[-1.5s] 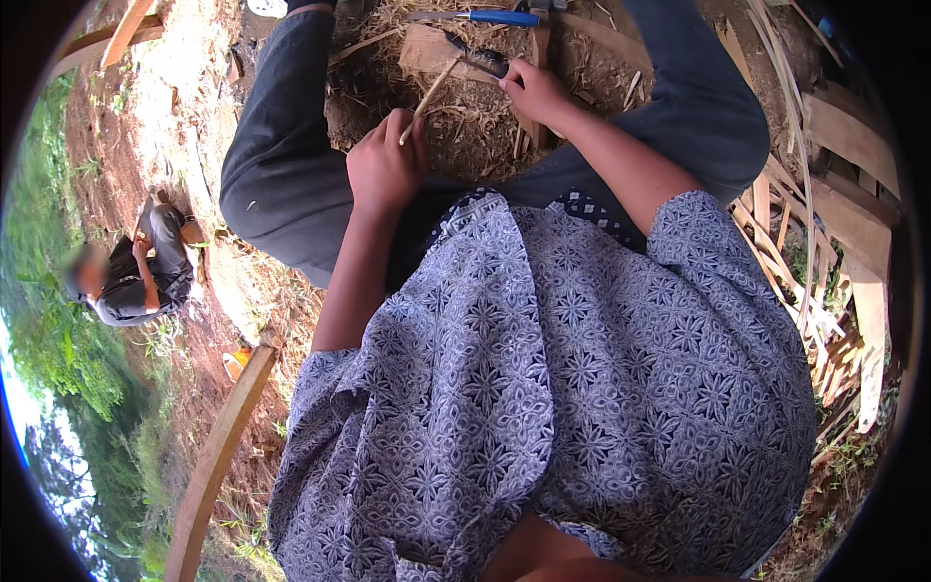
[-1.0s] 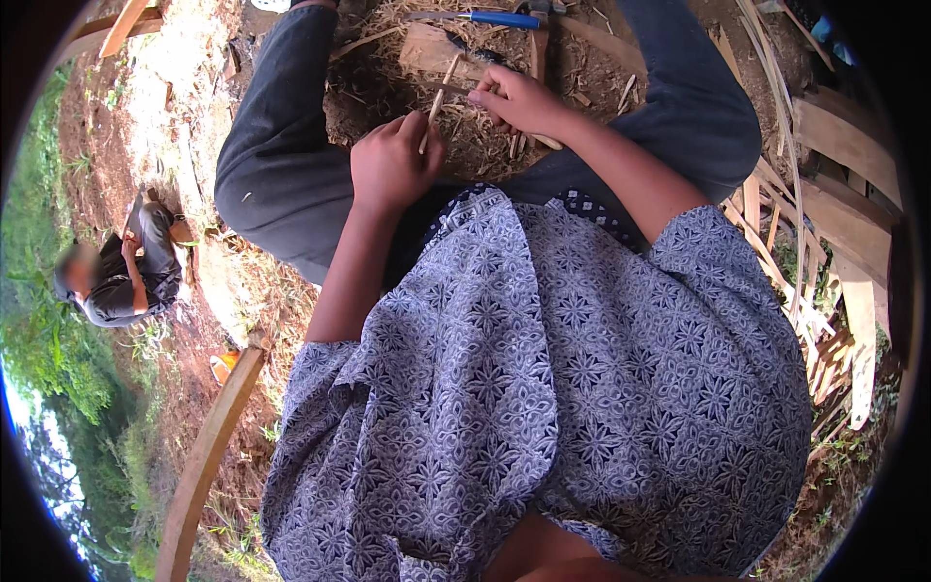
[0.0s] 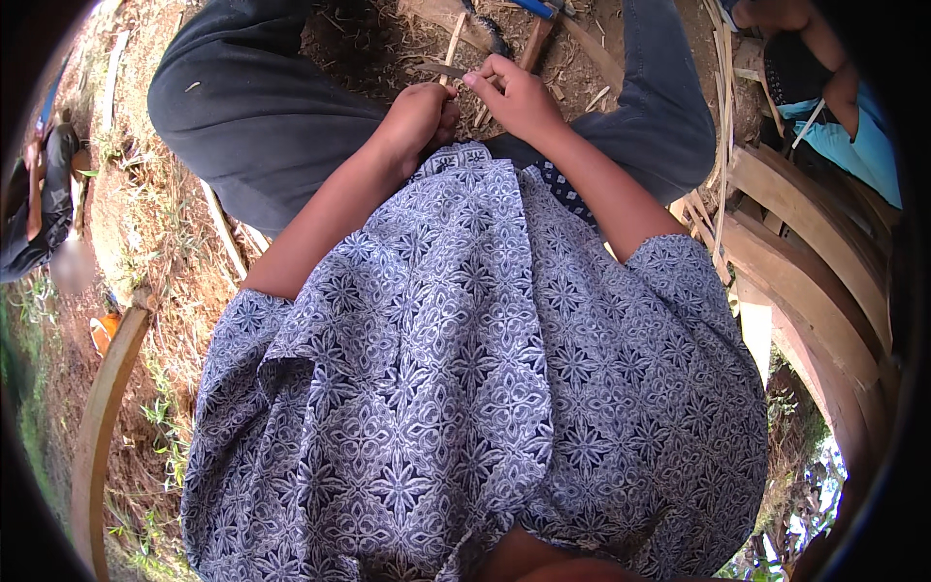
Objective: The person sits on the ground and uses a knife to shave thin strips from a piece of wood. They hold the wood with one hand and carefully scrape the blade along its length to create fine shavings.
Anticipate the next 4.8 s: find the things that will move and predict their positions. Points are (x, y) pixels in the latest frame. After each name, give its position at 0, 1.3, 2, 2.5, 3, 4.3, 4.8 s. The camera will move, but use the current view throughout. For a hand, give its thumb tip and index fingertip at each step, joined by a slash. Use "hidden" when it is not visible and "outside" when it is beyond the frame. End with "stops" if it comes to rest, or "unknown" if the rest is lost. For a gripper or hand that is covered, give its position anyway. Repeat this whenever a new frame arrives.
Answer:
thin wooden stick: (449, 58) (451, 63) (451, 45) (456, 54) (450, 53) (453, 4) outside
knife with pale wooden handle: (463, 74) (473, 52) (452, 63) (496, 40) (464, 52) (476, 33) (456, 22)
left hand: (449, 91)/(460, 96) (448, 91)/(463, 95) (444, 80)/(450, 91) (452, 85)/(460, 92) (447, 82)/(455, 92) (438, 6)/outside outside
right hand: (468, 80)/(484, 83) (475, 59)/(486, 63) (456, 70)/(473, 70) (497, 42)/(508, 51) (467, 59)/(483, 62) (471, 48)/(468, 24) (463, 33)/(460, 17)

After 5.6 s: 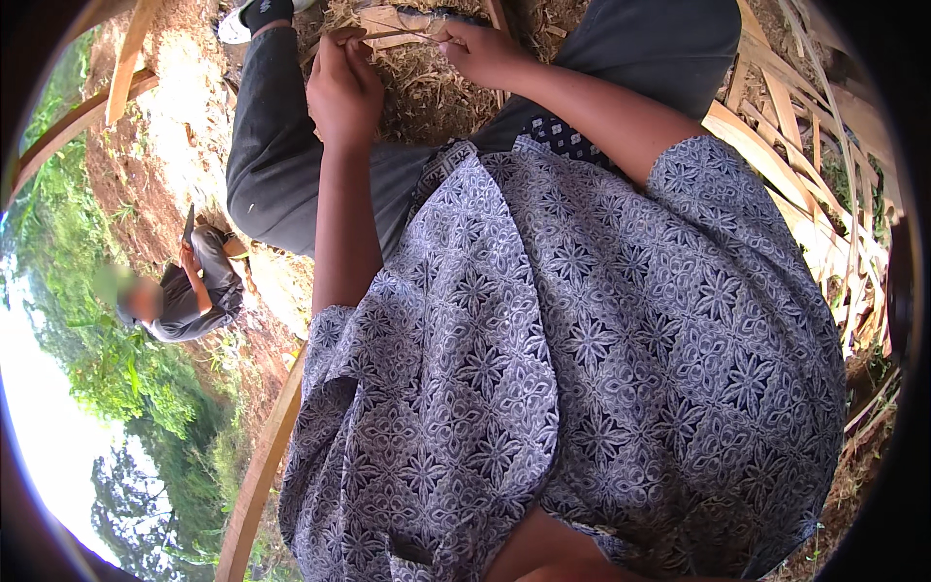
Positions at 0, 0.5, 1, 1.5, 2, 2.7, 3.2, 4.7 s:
knife with pale wooden handle: (439, 42) (434, 43) (422, 48) (413, 55) (432, 52) (409, 56) (431, 53) (437, 49)
left hand: (350, 41)/(356, 37) (359, 40)/(362, 38) (359, 43)/(361, 43) (344, 48)/(350, 43) (336, 40)/(343, 34) (342, 43)/(348, 39) (354, 44)/(358, 43) (326, 40)/(334, 35)
right hand: (434, 47)/(430, 37) (437, 49)/(434, 36) (427, 54)/(425, 44) (429, 61)/(422, 51) (440, 54)/(438, 59) (423, 66)/(412, 50) (441, 62)/(435, 47) (441, 55)/(440, 47)

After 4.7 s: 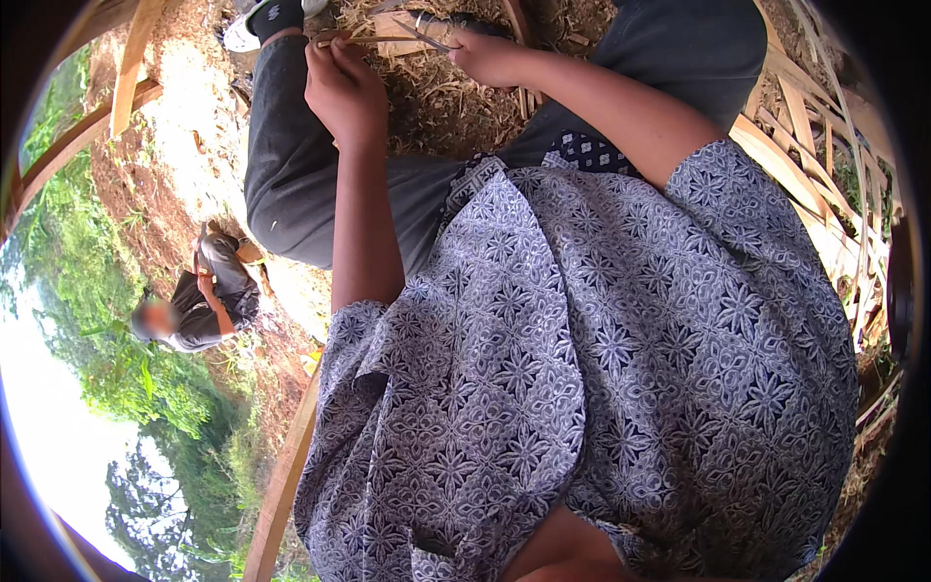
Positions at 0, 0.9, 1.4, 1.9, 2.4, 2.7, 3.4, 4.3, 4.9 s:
thin wooden stick: (374, 39) (393, 63) (439, 93) (408, 73) (391, 67) (387, 50) stops
knife with pale wooden handle: (447, 48) (469, 67) (476, 58) (467, 54) (459, 54) (448, 47) (437, 52) (410, 64) (465, 47)
left hand: (335, 42)/(343, 37) (366, 75)/(372, 66) (466, 137)/(453, 133) (404, 98)/(400, 104) (370, 68)/(368, 80) (359, 49)/(363, 62) (358, 32)/(368, 47) (353, 50)/(370, 65) (342, 43)/(358, 55)
right hand: (451, 55)/(449, 46) (477, 78)/(464, 59) (483, 64)/(478, 49) (469, 59)/(457, 42) (472, 61)/(465, 44) (455, 56)/(451, 40) (451, 59)/(438, 43) (435, 70)/(420, 54) (464, 57)/(456, 45)

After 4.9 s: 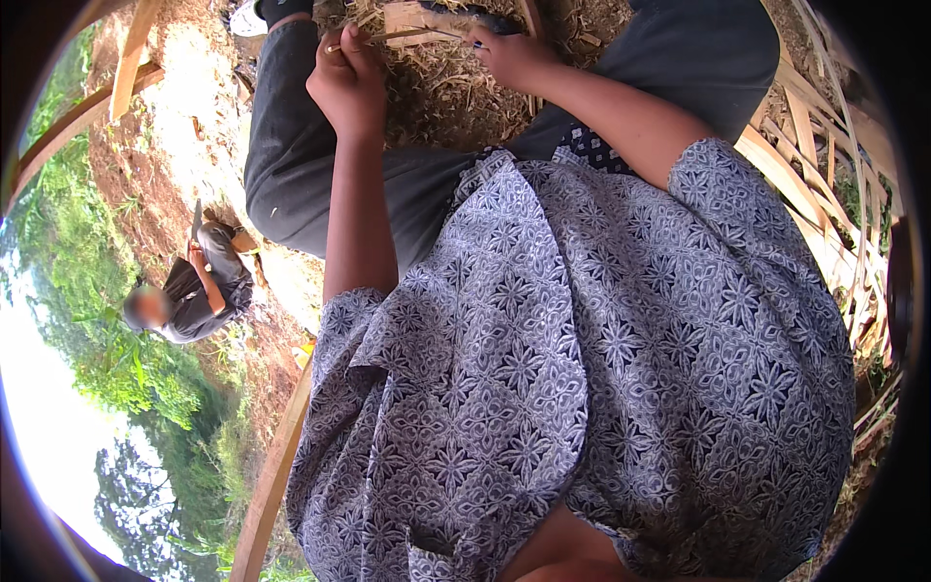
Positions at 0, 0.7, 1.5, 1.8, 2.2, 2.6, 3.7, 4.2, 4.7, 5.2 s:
thin wooden stick: (393, 35) (393, 38) (396, 41) (400, 48) (398, 59) (404, 47) (403, 53) (404, 48) stops
knife with pale wooden handle: (471, 42) (468, 47) (432, 48) (473, 49) (455, 62) (479, 39) (435, 54) (437, 51) (466, 38) (475, 36)
left hand: (349, 30)/(364, 43) (349, 31)/(365, 45) (373, 31)/(380, 46) (365, 46)/(376, 60) (369, 68)/(383, 72) (377, 65)/(388, 72) (373, 68)/(388, 75) (374, 63)/(387, 71) (372, 62)/(385, 70) (360, 54)/(380, 66)
right hand: (470, 51)/(462, 39) (476, 47)/(468, 38) (444, 56)/(433, 38) (479, 52)/(473, 42) (466, 70)/(453, 55) (470, 49)/(469, 39) (457, 46)/(455, 37) (457, 48)/(456, 46) (458, 47)/(459, 43) (466, 43)/(468, 41)

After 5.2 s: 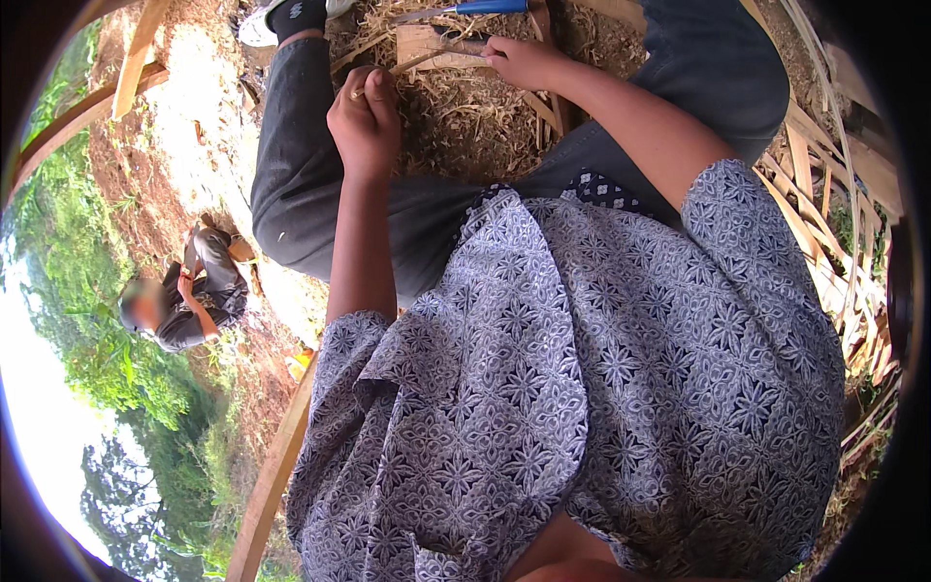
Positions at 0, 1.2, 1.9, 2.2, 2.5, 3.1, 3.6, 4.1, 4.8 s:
knife with pale wooden handle: (482, 55) (478, 58) (461, 65) (472, 60) (465, 58) (461, 61) (478, 61) (480, 63) (466, 69)
right hand: (473, 62)/(474, 60) (475, 60)/(473, 57) (472, 72)/(471, 68) (466, 63)/(466, 56) (470, 59)/(469, 53) (463, 69)/(463, 62) (463, 70)/(466, 66) (464, 72)/(466, 65) (469, 82)/(458, 73)

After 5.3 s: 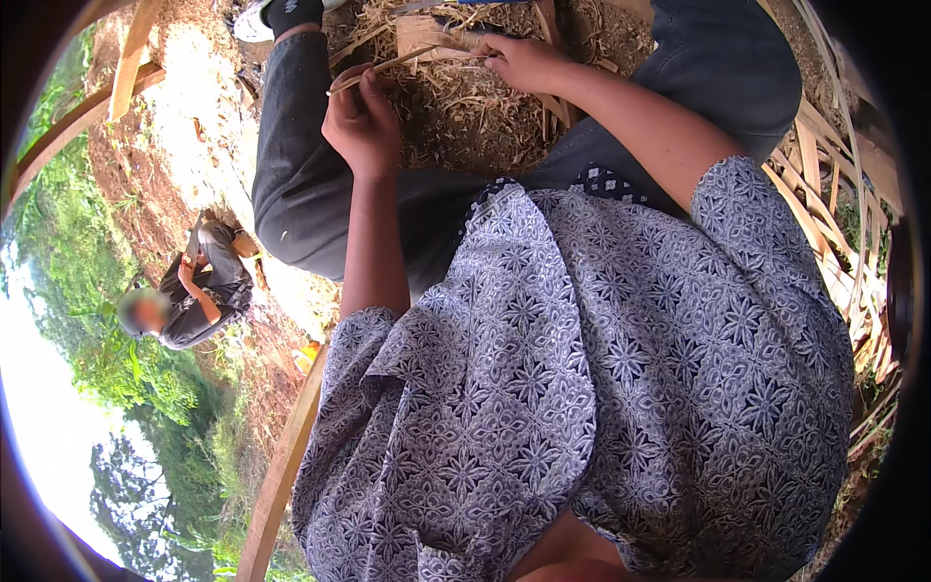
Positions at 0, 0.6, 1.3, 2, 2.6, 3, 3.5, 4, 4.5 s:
thin wooden stick: (393, 63) (394, 51) (417, 40) (453, 25) (438, 27) stops
knife with pale wooden handle: (479, 55) (508, 5) (513, 25) (528, 24) (497, 20) (502, 28) (468, 18) (487, 21) (489, 22)
left hand: (369, 70)/(367, 69) (354, 74)/(358, 74) (384, 63)/(377, 74) (440, 48)/(439, 37) (424, 55)/(419, 46) (427, 52)/(423, 52) (431, 45)/(428, 49) (430, 41)/(426, 47) (436, 48)/(426, 48)
right hand: (477, 63)/(467, 50) (506, 17)/(508, 14) (521, 40)/(513, 17) (532, 40)/(529, 14) (508, 37)/(500, 10) (511, 42)/(501, 19) (479, 24)/outside (504, 40)/(480, 10) (508, 40)/(484, 13)

